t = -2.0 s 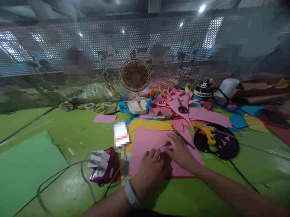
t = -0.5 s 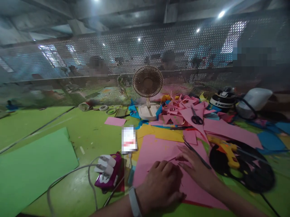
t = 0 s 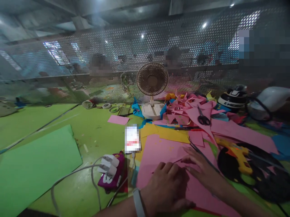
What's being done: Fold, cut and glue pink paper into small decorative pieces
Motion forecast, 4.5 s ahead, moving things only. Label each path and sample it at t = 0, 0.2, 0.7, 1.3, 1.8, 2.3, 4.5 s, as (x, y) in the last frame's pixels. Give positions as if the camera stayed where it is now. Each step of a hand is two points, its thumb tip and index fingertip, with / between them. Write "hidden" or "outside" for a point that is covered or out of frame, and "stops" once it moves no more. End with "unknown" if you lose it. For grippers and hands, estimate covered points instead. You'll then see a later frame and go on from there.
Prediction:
left hand: (200, 214)/(188, 180) (200, 213)/(188, 180) (199, 212)/(188, 179) (189, 203)/(186, 179) (186, 199)/(186, 180) (170, 174)/(178, 164) unknown
right hand: (186, 167)/(182, 162) (187, 167)/(183, 163) (187, 167)/(182, 162) (187, 165)/(183, 160) (186, 170)/(183, 161) (196, 170)/(184, 158) (181, 171)/(182, 172)

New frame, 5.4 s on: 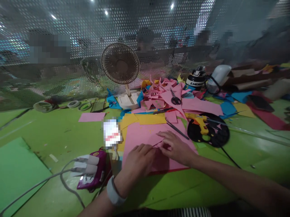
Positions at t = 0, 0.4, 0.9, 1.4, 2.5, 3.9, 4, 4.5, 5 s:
left hand: (154, 157)/(157, 151) (164, 170)/(163, 154) (162, 170)/(158, 155) (163, 167)/(159, 154) (164, 171)/(160, 154) (163, 173)/(159, 152) (163, 173)/(159, 153) (165, 176)/(160, 155) (165, 180)/(159, 154)
right hand: (161, 149)/(163, 150) (162, 145)/(163, 146) (164, 146)/(163, 144) (164, 147)/(163, 144) (170, 146)/(157, 146) (167, 145)/(161, 142) (166, 144)/(164, 143) (163, 149)/(167, 151) (164, 152)/(164, 150)

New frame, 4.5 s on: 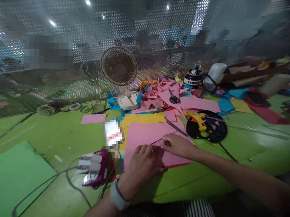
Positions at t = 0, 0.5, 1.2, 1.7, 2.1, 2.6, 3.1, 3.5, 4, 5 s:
folded pink paper piece: (158, 145) (157, 147) (157, 148) (158, 146) (156, 148) (155, 138) (155, 126) (149, 138) (151, 140) (148, 140)
left hand: (165, 172)/(160, 152) (166, 175)/(159, 151) (159, 153)/(156, 150) (166, 152)/(159, 161) (157, 155)/(149, 168) (148, 139)/(143, 152) (139, 128)/(142, 139) (153, 137)/(154, 142) (150, 137)/(153, 143) (149, 137)/(141, 138)
right hand: (163, 146)/(167, 148) (164, 149)/(164, 147) (167, 150)/(163, 148) (167, 150)/(164, 147) (166, 150)/(164, 147) (165, 140)/(163, 136) (166, 129)/(164, 130) (162, 140)/(159, 137) (162, 139)/(161, 140) (162, 147)/(161, 147)

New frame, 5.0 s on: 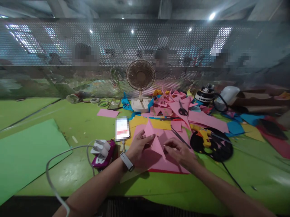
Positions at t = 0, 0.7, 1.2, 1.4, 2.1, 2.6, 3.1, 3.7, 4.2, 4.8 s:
left hand: (155, 136)/(148, 136) (157, 138)/(150, 138) (157, 138)/(148, 141) (158, 138)/(152, 140) (159, 140)/(156, 137) (161, 142)/(158, 139) (162, 141)/(159, 136) (161, 142)/(158, 138) (161, 141)/(159, 140) (160, 139)/(154, 145)
right hand: (166, 148)/(164, 148) (164, 155)/(160, 154) (164, 147)/(164, 149) (164, 145)/(166, 148) (165, 144)/(167, 148) (165, 146)/(167, 149) (164, 148)/(166, 150) (162, 147)/(163, 152) (162, 147)/(163, 152) (163, 148)/(165, 155)

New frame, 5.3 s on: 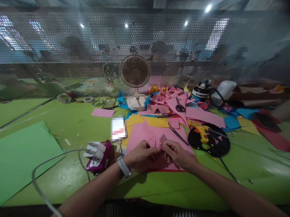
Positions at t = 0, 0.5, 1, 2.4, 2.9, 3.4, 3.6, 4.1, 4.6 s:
folded pink paper piece: (152, 139) (152, 137) (154, 137) (166, 133) (165, 141) (159, 136) (155, 133) (157, 136) (159, 144)
left hand: (161, 149)/(160, 159) (164, 151)/(159, 162) (164, 156)/(161, 165) (160, 146)/(157, 148) (155, 138)/(153, 142) (154, 137)/(157, 139) (150, 133)/(150, 134) (151, 134)/(148, 138) (156, 142)/(152, 145)
right hand: (162, 146)/(165, 154) (163, 146)/(167, 154) (161, 149)/(166, 155) (163, 142)/(164, 145) (166, 139)/(165, 148) (168, 140)/(166, 149) (166, 139)/(163, 146) (172, 141)/(164, 136) (165, 156)/(155, 154)

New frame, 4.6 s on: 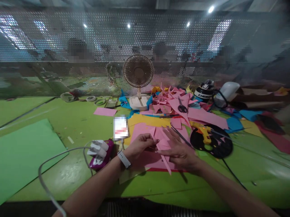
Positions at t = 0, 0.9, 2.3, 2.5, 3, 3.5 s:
folded pink paper piece: (162, 143) (161, 139) (160, 138) (160, 138) (160, 135) (159, 135)
left hand: (159, 141)/(155, 144) (158, 138)/(155, 141) (161, 140)/(159, 143) (161, 142)/(159, 143) (157, 137)/(155, 139) (158, 137)/(153, 135)

